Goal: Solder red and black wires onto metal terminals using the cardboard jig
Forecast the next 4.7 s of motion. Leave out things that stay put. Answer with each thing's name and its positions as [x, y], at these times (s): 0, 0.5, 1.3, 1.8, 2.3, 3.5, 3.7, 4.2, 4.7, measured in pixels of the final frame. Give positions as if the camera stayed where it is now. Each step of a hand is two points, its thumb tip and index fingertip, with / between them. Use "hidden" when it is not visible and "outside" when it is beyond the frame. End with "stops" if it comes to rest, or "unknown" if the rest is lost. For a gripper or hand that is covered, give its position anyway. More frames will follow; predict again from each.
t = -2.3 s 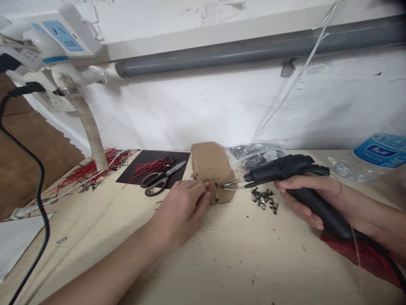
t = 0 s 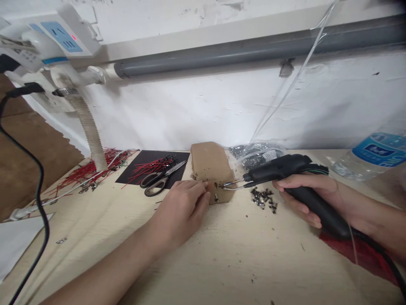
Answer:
black soldering gun: [297, 175] [299, 174] [302, 170] [301, 173] [301, 174] [302, 172] [302, 173] [305, 171] [306, 174]
left hand: [208, 193]/[205, 207] [208, 193]/[204, 207] [208, 193]/[207, 205] [209, 192]/[208, 204] [209, 193]/[207, 204] [207, 192]/[206, 205] [205, 190]/[205, 203] [201, 181]/[204, 190] [204, 185]/[206, 185]

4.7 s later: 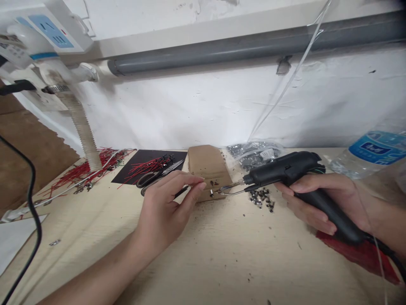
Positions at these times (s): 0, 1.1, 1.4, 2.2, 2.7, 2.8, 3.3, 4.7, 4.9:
right hand: [290, 186]/[290, 196] [290, 187]/[294, 199] [289, 187]/[292, 199] [289, 186]/[291, 198] [288, 186]/[291, 200] [288, 186]/[292, 200] [284, 188]/[291, 206] unknown

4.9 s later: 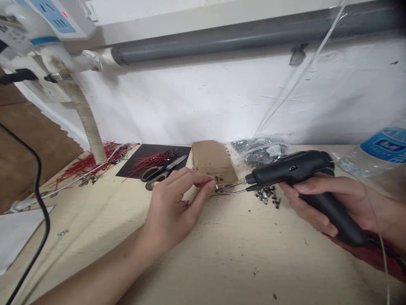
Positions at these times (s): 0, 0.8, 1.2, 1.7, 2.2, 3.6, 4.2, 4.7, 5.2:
black soldering gun: [308, 173] [308, 173] [309, 173] [309, 173] [309, 173] [314, 171] [315, 174] [319, 169] [314, 165]
short red wire: [211, 179] [212, 184] [212, 184] [212, 183] [212, 182] [194, 167] stops
left hand: [209, 183]/[212, 186] [215, 187]/[218, 186] [215, 188]/[217, 186] [214, 186]/[218, 186] [213, 186]/[217, 184] [201, 171]/[200, 178] [199, 168]/[196, 183] stops
right hand: [292, 185]/[297, 205] [291, 185]/[307, 211] [292, 186]/[300, 207] [294, 185]/[294, 203] [295, 185]/[294, 202] [298, 184]/[308, 204] [307, 191]/[297, 204] [304, 186]/[306, 201] [295, 166]/[295, 186]

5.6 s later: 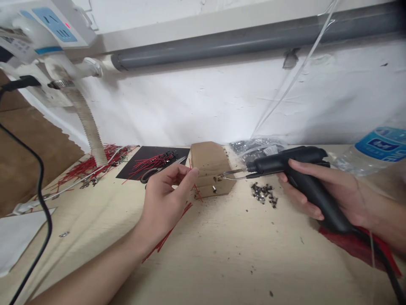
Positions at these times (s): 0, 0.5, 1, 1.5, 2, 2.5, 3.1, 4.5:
right hand: [287, 163]/[284, 183] [279, 174]/[289, 189] [277, 171]/[285, 185] [278, 172]/[286, 186] [277, 171]/[287, 186] [277, 172]/[286, 186] [277, 172]/[286, 186] [278, 178]/[288, 194]

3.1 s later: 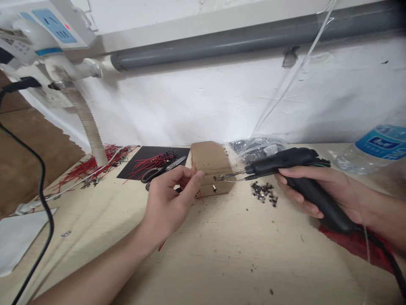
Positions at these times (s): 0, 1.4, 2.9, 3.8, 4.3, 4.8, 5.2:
short red wire: [196, 169] [197, 171] [208, 186] [212, 186] stops
left hand: [200, 174]/[198, 187] [202, 175]/[201, 184] [211, 188]/[215, 187] [215, 189]/[218, 188] stops
right hand: [277, 171]/[286, 185] [278, 176]/[288, 192] stops

